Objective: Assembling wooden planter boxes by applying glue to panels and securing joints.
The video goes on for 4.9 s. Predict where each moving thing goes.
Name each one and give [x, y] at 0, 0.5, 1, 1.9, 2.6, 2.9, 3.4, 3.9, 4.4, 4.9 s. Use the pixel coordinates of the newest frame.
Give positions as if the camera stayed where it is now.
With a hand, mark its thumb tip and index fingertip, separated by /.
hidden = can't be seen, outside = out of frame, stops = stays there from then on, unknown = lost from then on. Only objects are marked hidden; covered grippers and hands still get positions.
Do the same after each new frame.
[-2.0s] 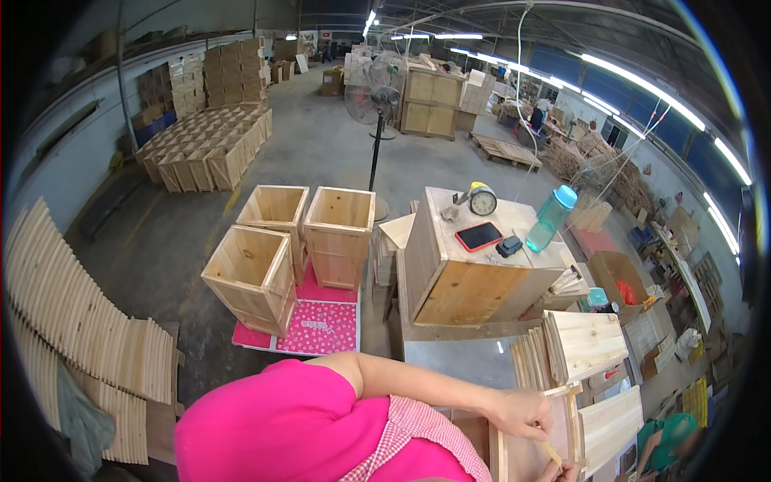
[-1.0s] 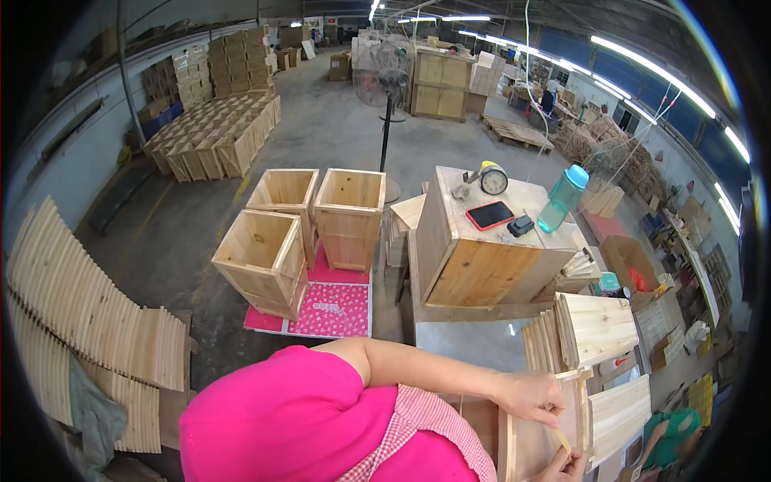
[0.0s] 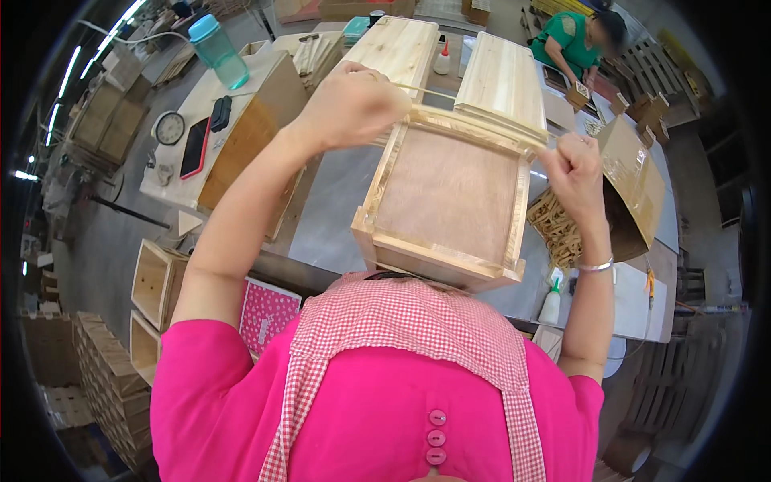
wooden planter box: [446, 199] [446, 199] [446, 199] [446, 199] [440, 188] [440, 187] [438, 187] [435, 188] [430, 189] [428, 180]
tan rubber band: [472, 111] [461, 153] [460, 162] [441, 190] [443, 199] [434, 219] [432, 240] [431, 241] hidden hidden
left hand: [397, 107]/[380, 105] [379, 130]/[362, 129] [396, 131]/[387, 122] [355, 197]/[362, 162] [353, 235]/[367, 174] [353, 233]/[342, 189] [359, 238]/[348, 210] [358, 256]/[364, 202] [359, 254]/[363, 207] [276, 210]/[290, 180]
right hand: [541, 149]/[566, 169] [545, 191]/[562, 207] [529, 196]/[541, 216] [542, 237]/[550, 245] [511, 272]/[540, 255] [510, 268]/[536, 268] [515, 252]/[526, 247] [400, 206]/[406, 181] [387, 208]/[385, 184] [545, 160]/[551, 152]

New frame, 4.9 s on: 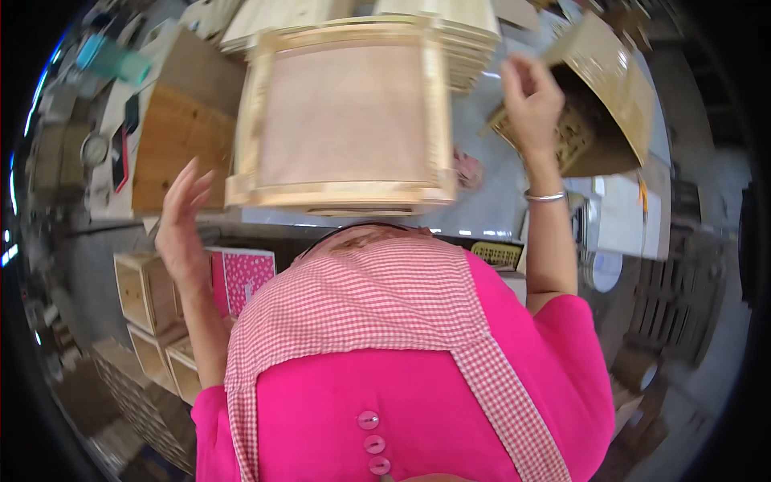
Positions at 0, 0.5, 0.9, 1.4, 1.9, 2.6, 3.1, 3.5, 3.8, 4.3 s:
wooden planter box: [346, 120] [361, 135] [329, 162] [310, 177] [363, 148] [344, 141] [329, 113] [313, 121] [318, 117] [344, 133]
pink rag: [467, 170] [460, 167] [507, 142] [576, 164] [493, 183] stops
tan rubber band: hidden hidden hidden [365, 220] [365, 220] [365, 220] [365, 220] [418, 145] [428, 128] [334, 236]
left hand: [176, 217]/[193, 170] [312, 206]/[265, 121] [500, 157]/[536, 85] [237, 183]/[250, 139] [280, 90]/[295, 77] [254, 92]/[270, 81] [260, 158]/[268, 159] [271, 147]/[285, 147] [284, 139]/[299, 141] [248, 31]/[279, 30]
right hand: [502, 70]/[510, 59] [463, 172]/[461, 157] [488, 156]/[495, 113] [582, 190]/[558, 186] [486, 90]/[469, 88] [435, 84]/[435, 46] [438, 126]/[433, 133] [420, 131]/[418, 137] [430, 135]/[430, 140] [382, 221]/[378, 216]

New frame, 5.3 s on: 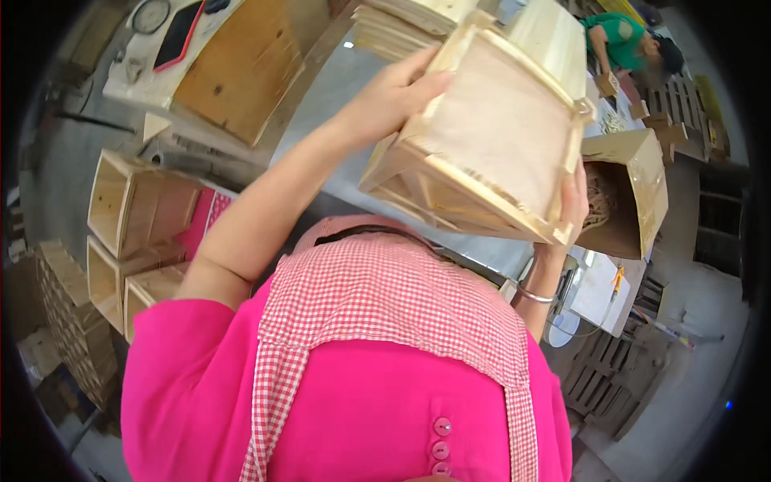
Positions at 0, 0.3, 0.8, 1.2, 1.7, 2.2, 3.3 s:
wooden planter box: [482, 135] [507, 134] [463, 137] [439, 126] [488, 143] [492, 134] [485, 138]
left hand: [460, 77]/[459, 57] [441, 83]/[440, 53] [392, 93]/[410, 111] [357, 93]/[397, 116] [332, 22]/[402, 44] [361, 114]/[386, 126] [451, 13]/[452, 25]
right hand: [571, 174]/[574, 152] [568, 184]/[571, 155] [488, 181]/[487, 172] [514, 183]/[503, 165] [592, 217]/[571, 168] [555, 215]/[541, 195] [586, 109]/[592, 94]

